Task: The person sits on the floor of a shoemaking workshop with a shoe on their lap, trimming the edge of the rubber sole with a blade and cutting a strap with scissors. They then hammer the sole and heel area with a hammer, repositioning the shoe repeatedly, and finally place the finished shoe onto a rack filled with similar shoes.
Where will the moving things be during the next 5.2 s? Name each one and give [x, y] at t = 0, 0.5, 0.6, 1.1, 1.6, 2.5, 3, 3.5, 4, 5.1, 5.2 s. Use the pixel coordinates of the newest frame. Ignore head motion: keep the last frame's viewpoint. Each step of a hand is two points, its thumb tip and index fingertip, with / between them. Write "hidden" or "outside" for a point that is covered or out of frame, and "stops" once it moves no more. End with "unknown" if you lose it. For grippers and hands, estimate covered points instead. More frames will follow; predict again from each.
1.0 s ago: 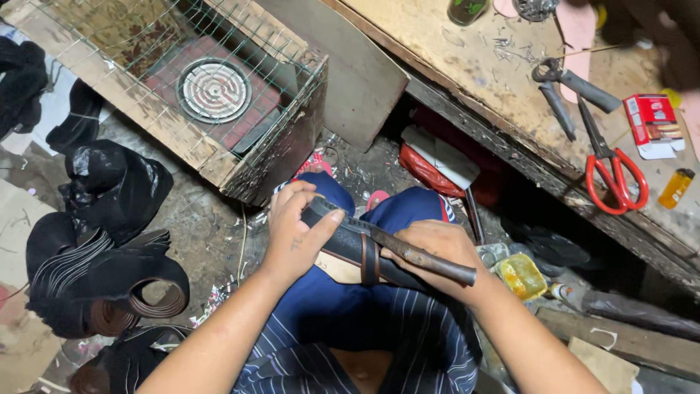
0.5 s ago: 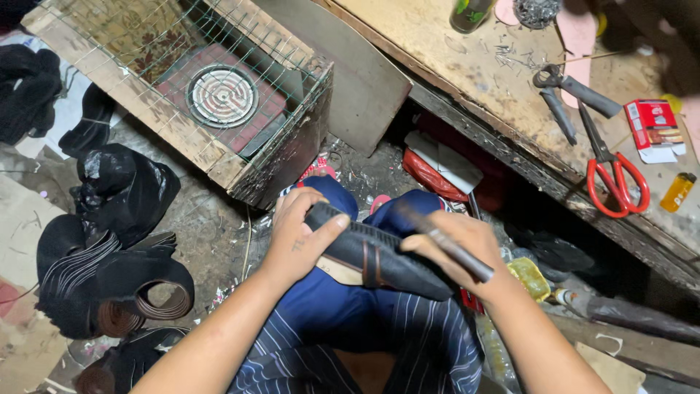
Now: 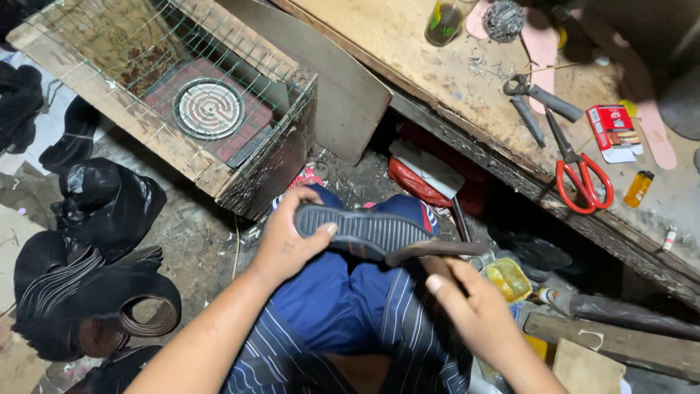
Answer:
black shoe with brown strap on a wooden last: [361, 233] [369, 226] [369, 227] [369, 224] [374, 228] [374, 228] [370, 225] [349, 261] [336, 275] [336, 243] [345, 253]
cobbler's hammer with wooden handle: [440, 268] [478, 277] [562, 299] [468, 260] [469, 262] [600, 284] [416, 281] [491, 291] [459, 295] [448, 285] [463, 279]
left hand: [330, 229]/[316, 201] [330, 223]/[315, 206] [330, 224]/[316, 205] [331, 214]/[319, 199] [342, 254]/[332, 208] [342, 248]/[333, 210] [338, 248]/[327, 209] [317, 241]/[316, 209] [287, 238]/[302, 213] [259, 225]/[275, 176] [227, 224]/[264, 166]
right hand: [442, 292]/[436, 272] [432, 289]/[435, 245] [447, 274]/[438, 250] [480, 268]/[479, 272] [453, 296]/[447, 286] [502, 298]/[474, 269] [372, 287]/[378, 268] [465, 305]/[469, 285] [444, 305]/[450, 279] [439, 274]/[433, 265] [449, 278]/[452, 259]

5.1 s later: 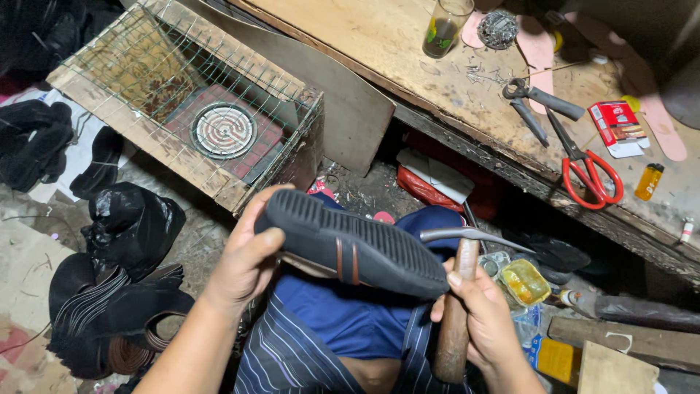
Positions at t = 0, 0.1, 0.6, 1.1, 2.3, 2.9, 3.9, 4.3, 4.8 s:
black shoe with brown strap on a wooden last: [350, 247] [359, 257] [368, 259] [370, 240] [309, 275] [294, 244] [327, 286] [326, 276] [307, 223]
cobbler's hammer with wooden handle: [462, 285] [476, 278] [494, 265] [486, 217] [426, 285] [409, 263] [474, 304] [458, 282] [523, 127]
left hand: [278, 232]/[290, 187] [249, 231]/[279, 178] [304, 252]/[319, 213] [349, 265]/[361, 213] [244, 209]/[255, 200] [332, 268]/[295, 204] [363, 327]/[371, 280] [347, 333]/[364, 291] [319, 253]/[300, 199]
right hand: [451, 274]/[445, 267] [462, 277]/[463, 259] [469, 261]/[475, 238] [463, 204]/[461, 179] [394, 306]/[392, 268] [409, 275]/[401, 250] [423, 323]/[433, 307] [399, 317]/[425, 301] [521, 146]/[530, 124]

